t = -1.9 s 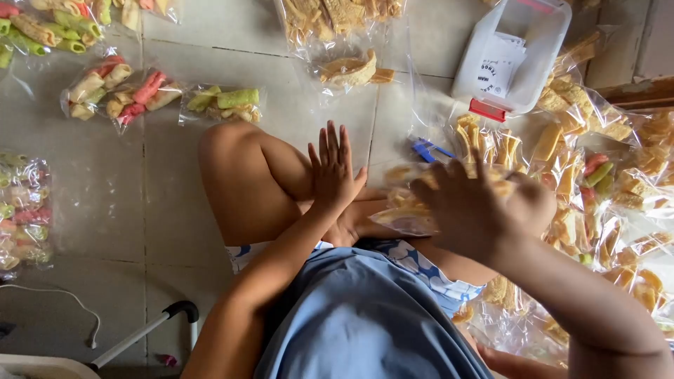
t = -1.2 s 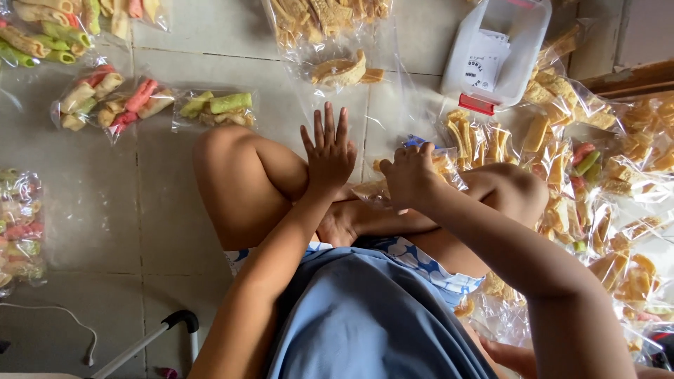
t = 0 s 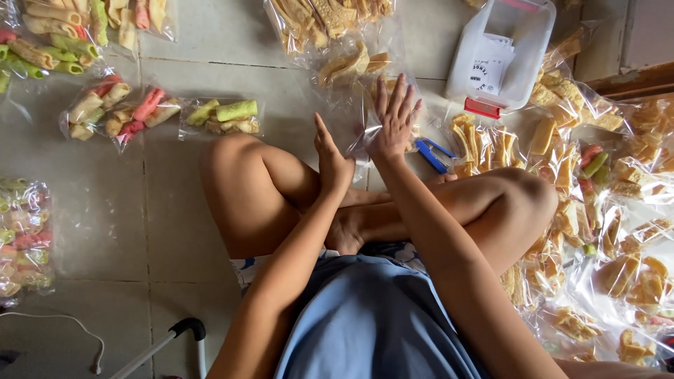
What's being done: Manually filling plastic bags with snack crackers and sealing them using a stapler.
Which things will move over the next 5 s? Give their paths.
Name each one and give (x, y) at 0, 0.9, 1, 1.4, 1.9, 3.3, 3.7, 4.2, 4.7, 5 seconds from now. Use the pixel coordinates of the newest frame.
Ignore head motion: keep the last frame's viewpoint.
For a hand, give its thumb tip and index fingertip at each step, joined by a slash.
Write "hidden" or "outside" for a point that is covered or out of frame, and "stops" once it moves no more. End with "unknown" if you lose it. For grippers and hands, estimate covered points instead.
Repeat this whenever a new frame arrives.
large clear plastic bag of cracker packets: (342, 58) (338, 44) (337, 42) (337, 42) (334, 39) (343, 58) (339, 54) (336, 47) (335, 36) (336, 39)
small packet of tan crackers: (388, 118) (384, 109) (383, 107) (384, 109) (385, 101) (384, 104) (378, 102) (368, 96) (369, 77) (365, 77)
small packet of curved tan crackers: (350, 63) (344, 35) (342, 29) (341, 27) (344, 42) stops
left hand: (348, 155)/(315, 112) (341, 148)/(332, 109) (341, 148)/(335, 111) (345, 152)/(339, 112) (345, 150)/(339, 110) (356, 146)/(343, 118) (371, 146)/(381, 122) (425, 121)/(424, 116) (424, 111)/(420, 105) (440, 120)/(435, 121)
right hand: (359, 127)/(386, 77) (348, 65)/(354, 64) (352, 59)/(352, 63) (348, 67)/(352, 58) (330, 68)/(335, 57) (375, 133)/(408, 86) (372, 124)/(384, 93) (379, 120)/(396, 87) (382, 114)/(405, 78) (369, 106)/(394, 68)

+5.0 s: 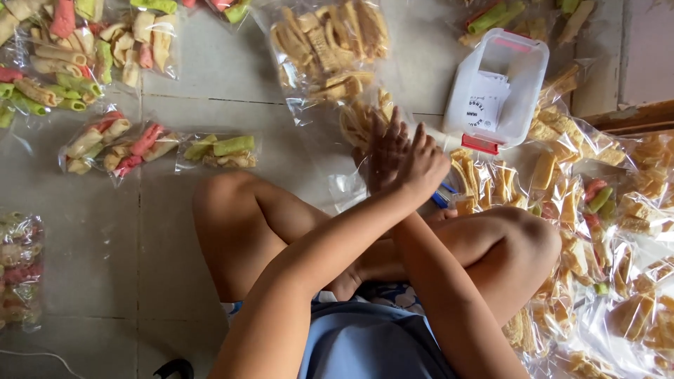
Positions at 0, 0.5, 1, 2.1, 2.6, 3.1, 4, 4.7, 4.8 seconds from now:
large clear plastic bag of cracker packets: (339, 84) (362, 87) (362, 88) (366, 98) (366, 100) (367, 94) (364, 89) stops
small packet of tan crackers: (366, 119) (390, 126) (398, 125) (397, 135) (397, 135) (402, 130) (399, 124) stops
small packet of tan crackers: (549, 177) (549, 177) (549, 177) (549, 177) (549, 177) (549, 177) (549, 177) (501, 153) (386, 183)
small packet of tan crackers: hidden hidden hidden hidden hidden hidden hidden (590, 109) (410, 138)
left hand: (441, 160)/(436, 160) (339, 157)/(337, 170) (330, 156)/(332, 181) (383, 202)/(361, 157) (357, 173)/(351, 151) (359, 173)/(354, 150) (377, 193)/(366, 157) (402, 226)/(386, 172) (405, 231)/(376, 174)
right hand: (371, 146)/(395, 111) (359, 157)/(357, 143) (379, 169)/(368, 145) (468, 223)/(460, 210) (359, 201)/(359, 184) (384, 170)/(377, 149) (544, 199)/(602, 191) (555, 177)/(527, 173) (435, 187)/(423, 176)

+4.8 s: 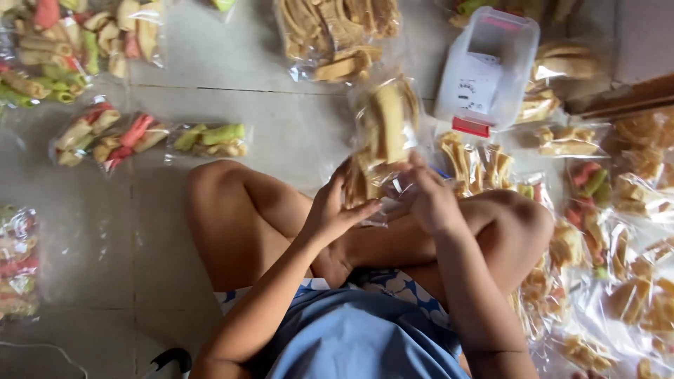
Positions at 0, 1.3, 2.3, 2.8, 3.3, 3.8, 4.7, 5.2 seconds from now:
large clear plastic bag of cracker packets: (345, 63) (345, 63) (345, 63) (345, 63) (345, 63) (345, 63) (339, 78) (342, 76)
small packet of tan crackers: (371, 168) (333, 173) (344, 185) (437, 163) (405, 180) (386, 210) (393, 191) (391, 193)
small packet of tan crackers: (388, 118) (381, 164) (362, 174) (456, 126) (554, 192) stops
left hand: (387, 209)/(357, 156) (328, 174)/(325, 161) (335, 177)/(336, 168) (348, 190)/(328, 141) (336, 163)/(327, 139) (328, 171)/(327, 166) (328, 161)/(324, 157) (334, 176)/(329, 169)
right hand: (413, 163)/(402, 155) (378, 167)/(382, 158) (362, 175)/(372, 164) (471, 148)/(445, 137) (409, 206)/(402, 159) (378, 225)/(376, 183) (387, 182)/(395, 181) (375, 197)/(382, 176)

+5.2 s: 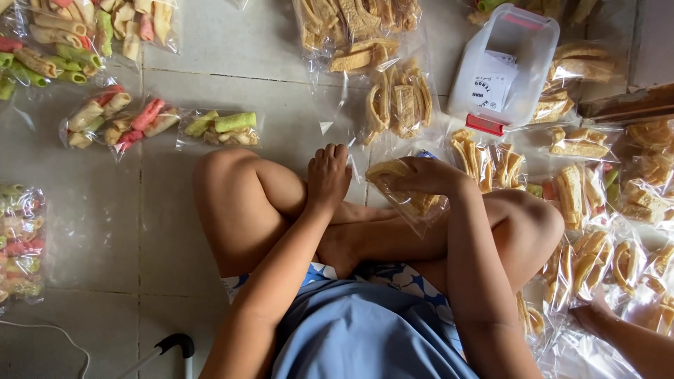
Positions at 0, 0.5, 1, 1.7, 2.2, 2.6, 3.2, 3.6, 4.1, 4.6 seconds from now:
small packet of tan crackers: (405, 187) (395, 182) (383, 168) (376, 166) stops
left hand: (347, 166)/(343, 159) (341, 159)/(346, 160) (344, 157)/(356, 137) (341, 159)/(350, 130) stops
right hand: (389, 191)/(396, 170) (390, 192)/(390, 154) (383, 180)/(376, 141) (372, 172)/(378, 136) stops

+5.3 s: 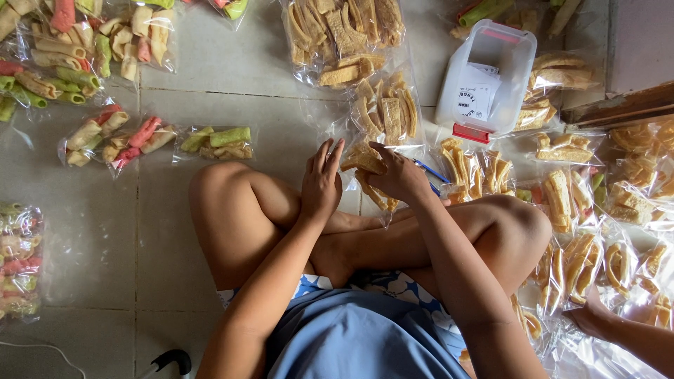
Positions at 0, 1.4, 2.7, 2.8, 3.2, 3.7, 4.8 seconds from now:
small packet of tan crackers: (369, 172) (369, 172) (359, 162) (358, 160) (346, 155) (347, 140) (340, 126)
left hand: (333, 168)/(343, 140) (332, 168)/(342, 139) (340, 169)/(351, 146) (342, 171)/(344, 156) (330, 135)/(321, 146) (337, 141)/(331, 146) (336, 146)/(330, 149)
right hand: (367, 179)/(371, 144) (366, 179)/(372, 144) (345, 179)/(356, 129) (347, 184)/(359, 134) (347, 182)/(363, 143) (354, 187)/(354, 165) (492, 162)/(501, 155)

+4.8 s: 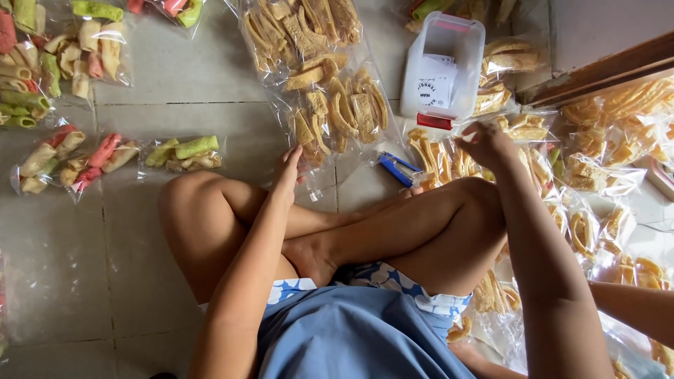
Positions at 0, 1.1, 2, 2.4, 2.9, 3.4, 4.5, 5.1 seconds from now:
large clear plastic bag of cracker packets: (314, 76) (309, 73) (314, 77) (314, 79) (311, 72) (307, 71) (303, 73) (298, 78)
small packet of tan crackers: (430, 156) (373, 133) (339, 152) (343, 178) (344, 166) (305, 130) (315, 112) (312, 118)
left hand: (302, 143)/(297, 148) (332, 183)/(295, 132) (308, 162)/(302, 152) (310, 163)/(306, 158) (311, 161)/(303, 159) (291, 149)/(294, 159) (303, 131)/(301, 143) (297, 134)/(264, 138)
right hand: (455, 143)/(463, 137) (376, 159)/(380, 108) (360, 168)/(350, 140) (346, 193)/(350, 161) (345, 160)/(355, 148) (310, 162)/(313, 146) (314, 163)/(309, 149) (305, 173)/(301, 161)

